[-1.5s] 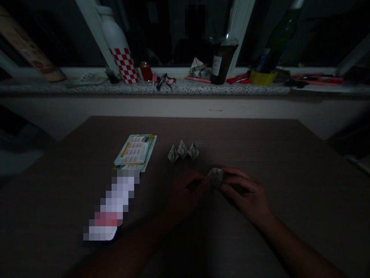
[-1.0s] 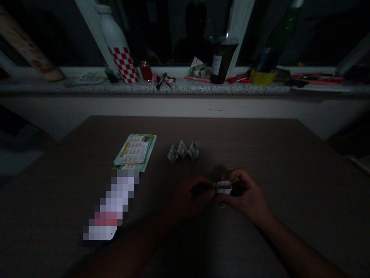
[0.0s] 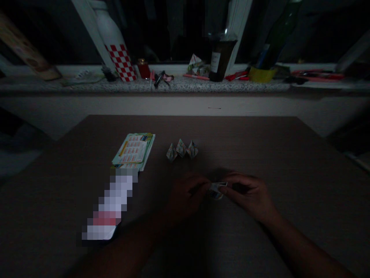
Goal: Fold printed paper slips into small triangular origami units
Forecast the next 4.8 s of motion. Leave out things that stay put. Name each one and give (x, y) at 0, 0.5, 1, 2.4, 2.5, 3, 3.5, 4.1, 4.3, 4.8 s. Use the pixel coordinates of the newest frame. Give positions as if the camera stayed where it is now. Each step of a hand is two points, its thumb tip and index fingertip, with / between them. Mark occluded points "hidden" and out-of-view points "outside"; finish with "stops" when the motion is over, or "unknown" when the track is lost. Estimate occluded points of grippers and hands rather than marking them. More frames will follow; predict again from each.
right hand: (221, 188)/(222, 188) (221, 187)/(221, 186) (223, 188)/(220, 181) (219, 193)/(211, 188) (221, 189)/(214, 185) (221, 187)/(217, 186) (221, 187)/(218, 185) (223, 188)/(222, 186) (223, 188)/(223, 190) (225, 188)/(225, 191)

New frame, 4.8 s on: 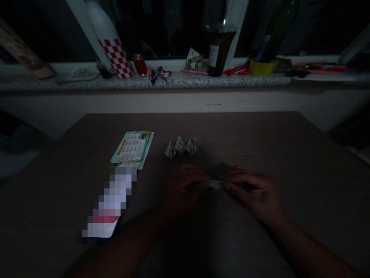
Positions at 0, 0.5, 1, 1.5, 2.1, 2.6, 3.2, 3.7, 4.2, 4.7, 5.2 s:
printed calendar paper slip: (213, 186) (213, 187) (211, 184) (208, 182) (208, 180) (207, 178) (206, 176) (205, 175) (216, 181) (215, 184) (217, 184)
left hand: (208, 184)/(211, 183) (208, 182)/(211, 182) (204, 177)/(206, 178) (203, 173)/(203, 174) (202, 172)/(202, 172) (200, 169)/(200, 170) (198, 168)/(197, 168) (196, 168)/(197, 168) (208, 184)/(212, 182) (209, 191)/(214, 183) (214, 195)/(215, 195)
right hand: (225, 184)/(224, 187) (222, 184)/(221, 185) (220, 182)/(218, 184) (217, 181)/(215, 184) (216, 181)/(213, 184) (214, 182)/(213, 187) (215, 183)/(215, 190) (217, 181)/(217, 183) (227, 186)/(224, 184) (226, 192)/(222, 191) (222, 197)/(218, 200)

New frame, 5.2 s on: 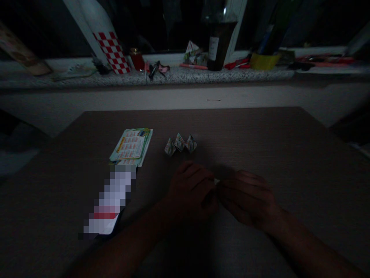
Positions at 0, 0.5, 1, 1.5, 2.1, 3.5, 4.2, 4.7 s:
printed calendar paper slip: (217, 181) (218, 177) (219, 185) (221, 186) (222, 185) (221, 177) (219, 172) (221, 172)
left hand: (213, 192)/(214, 192) (201, 180)/(202, 180) (216, 190)/(218, 190) (218, 198)/(221, 199) (215, 192)/(218, 192) (213, 189)/(208, 166) (215, 186)/(210, 171) (212, 180)/(210, 169)
right hand: (222, 194)/(217, 197) (232, 186)/(228, 186) (226, 193)/(223, 194) (222, 196)/(222, 199) (231, 188)/(233, 193) (230, 169)/(228, 164) (222, 179)/(223, 160) (224, 178)/(225, 158)

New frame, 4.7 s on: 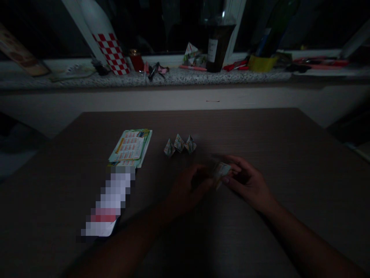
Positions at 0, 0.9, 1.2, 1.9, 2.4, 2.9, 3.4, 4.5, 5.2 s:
printed calendar paper slip: (220, 173) (220, 182) (217, 184) stops
left hand: (212, 181)/(210, 169) (205, 192)/(215, 189) (204, 195)/(215, 190) (205, 194)/(213, 193) (209, 184)/(207, 186) (208, 181)/(206, 180) (209, 180)/(207, 179) (212, 183)/(207, 179) (219, 190)/(206, 180)
right hand: (223, 178)/(224, 159) (226, 175)/(220, 174) (223, 180)/(218, 173) (223, 191)/(212, 181) (221, 191)/(212, 180) (219, 190)/(212, 180) (217, 190)/(213, 179) (219, 191)/(210, 181) (220, 192)/(210, 182)

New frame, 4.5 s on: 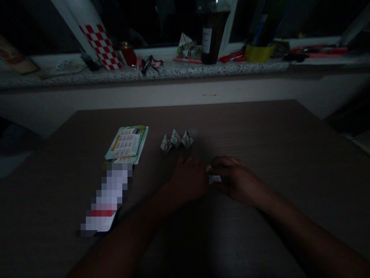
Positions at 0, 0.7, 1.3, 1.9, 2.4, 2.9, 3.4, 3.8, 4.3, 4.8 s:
printed calendar paper slip: (213, 176) (212, 176) (209, 175) (216, 178) (212, 167) (214, 167) (218, 168) (221, 168) (221, 174) (217, 169)
left hand: (209, 177)/(204, 173) (216, 183)/(204, 175) (196, 175)/(192, 174) (211, 188)/(215, 180) (208, 175)/(208, 175) (213, 178)/(211, 177) (216, 179)/(211, 180) (200, 167)/(199, 168) (215, 177)/(217, 173) (211, 177)/(214, 175)
right hand: (216, 185)/(207, 175) (217, 185)/(207, 176) (218, 185)/(207, 174) (219, 188)/(212, 174) (220, 180)/(215, 179) (220, 181)/(219, 182) unknown

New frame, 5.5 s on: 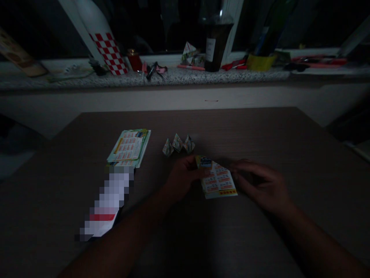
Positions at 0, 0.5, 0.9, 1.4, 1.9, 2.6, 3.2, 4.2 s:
printed calendar paper slip: (217, 179) (216, 179) (224, 180) (226, 182) (226, 183) (225, 184) (225, 185) (224, 190)
left hand: (213, 174)/(209, 166) (217, 177)/(214, 173) (208, 167)/(216, 179) (222, 183)/(221, 183) (220, 181)/(221, 184) (219, 181)/(219, 188) (219, 182)/(220, 188) (218, 187)/(213, 195)
right hand: (234, 176)/(230, 170) (226, 190)/(225, 183) (227, 179)/(226, 183) (226, 179)/(231, 190) (226, 181)/(233, 193) (226, 183)/(235, 195) (226, 184)/(235, 196) (225, 185)/(232, 195)

